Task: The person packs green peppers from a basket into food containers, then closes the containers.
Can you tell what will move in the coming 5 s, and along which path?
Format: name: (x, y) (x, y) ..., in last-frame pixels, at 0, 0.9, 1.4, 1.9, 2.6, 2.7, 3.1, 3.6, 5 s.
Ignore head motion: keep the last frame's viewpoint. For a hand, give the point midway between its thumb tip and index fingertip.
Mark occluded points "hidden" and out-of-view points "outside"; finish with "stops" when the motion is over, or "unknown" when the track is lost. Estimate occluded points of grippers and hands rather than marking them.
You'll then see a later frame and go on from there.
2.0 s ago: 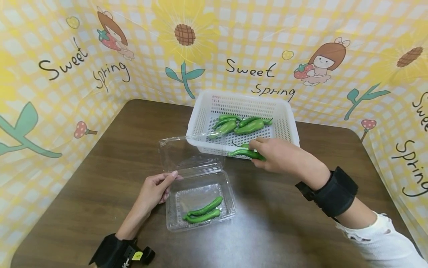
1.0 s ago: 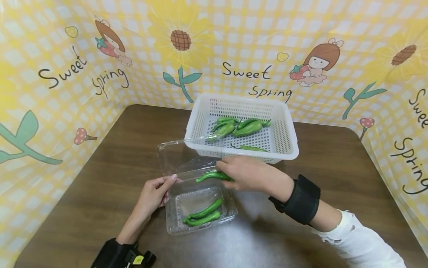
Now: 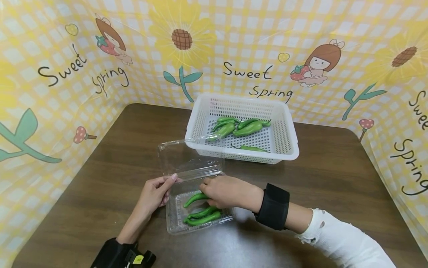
right hand: (199, 196) (195, 200) (194, 201) (195, 195) (218, 169) (223, 164) (234, 147) (232, 126) (221, 113)

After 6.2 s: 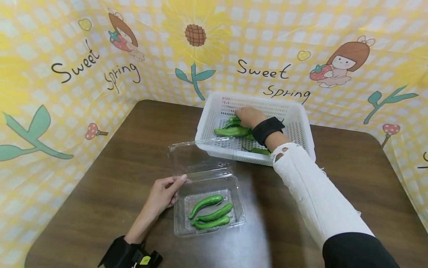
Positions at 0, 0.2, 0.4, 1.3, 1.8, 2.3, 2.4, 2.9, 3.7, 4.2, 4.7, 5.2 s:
pair of green peppers, one curved: (234, 121) (235, 122) (235, 122) (236, 124) (239, 121) (246, 119) (246, 119) (248, 122) (254, 128) (257, 132) (262, 136) (262, 144)
right hand: (233, 121) (233, 122) (233, 122) (235, 125) (236, 123) (242, 119) (241, 119) (244, 121) (251, 128) (254, 132) (258, 134) (257, 140)

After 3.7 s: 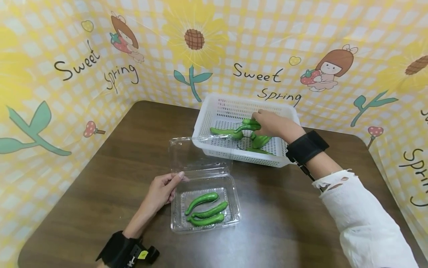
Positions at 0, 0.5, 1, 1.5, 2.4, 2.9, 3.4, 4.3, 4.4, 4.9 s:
pair of green peppers, one curved: (249, 125) (253, 128) (256, 132) (254, 138) (242, 158) (225, 174) (210, 184) (198, 197) stops
right hand: (246, 128) (249, 131) (253, 134) (252, 139) (241, 160) (224, 175) (211, 184) (198, 196) (199, 197) (198, 193)

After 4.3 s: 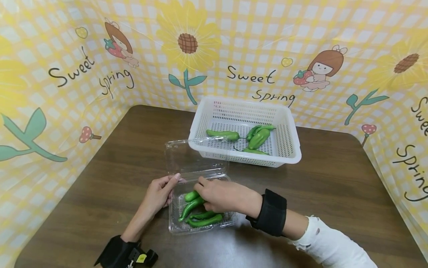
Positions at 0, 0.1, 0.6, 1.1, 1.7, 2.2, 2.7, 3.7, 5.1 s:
right hand: (195, 198) (195, 199) (195, 195) (194, 196) (194, 196) (195, 198) (195, 197) (228, 158) (249, 115)

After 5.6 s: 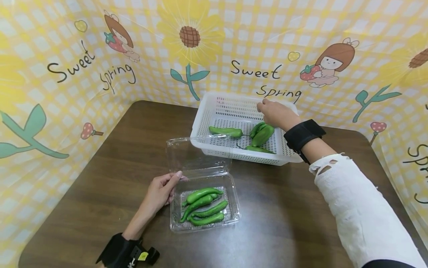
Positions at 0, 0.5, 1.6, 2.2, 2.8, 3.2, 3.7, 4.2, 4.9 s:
pair of green peppers: (257, 129) (257, 129) (257, 129) (253, 130) (250, 128) (251, 124) (250, 122) stops
right hand: (254, 113) (254, 117) (253, 126) (254, 129) (253, 127) (253, 126) (254, 124) stops

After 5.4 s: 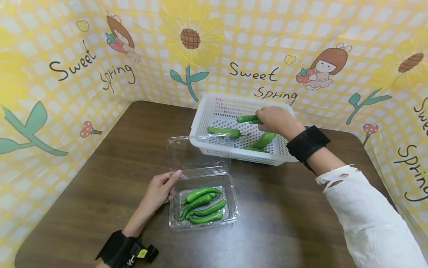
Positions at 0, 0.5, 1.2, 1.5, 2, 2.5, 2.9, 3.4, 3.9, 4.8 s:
pair of green peppers: (249, 119) (249, 120) (246, 133) (242, 143) (228, 161) (206, 179) (196, 191) (191, 203) (190, 206) (194, 206)
right hand: (253, 124) (253, 126) (248, 138) (244, 147) (231, 165) (211, 180) (202, 190) (198, 202) (196, 205) (201, 206)

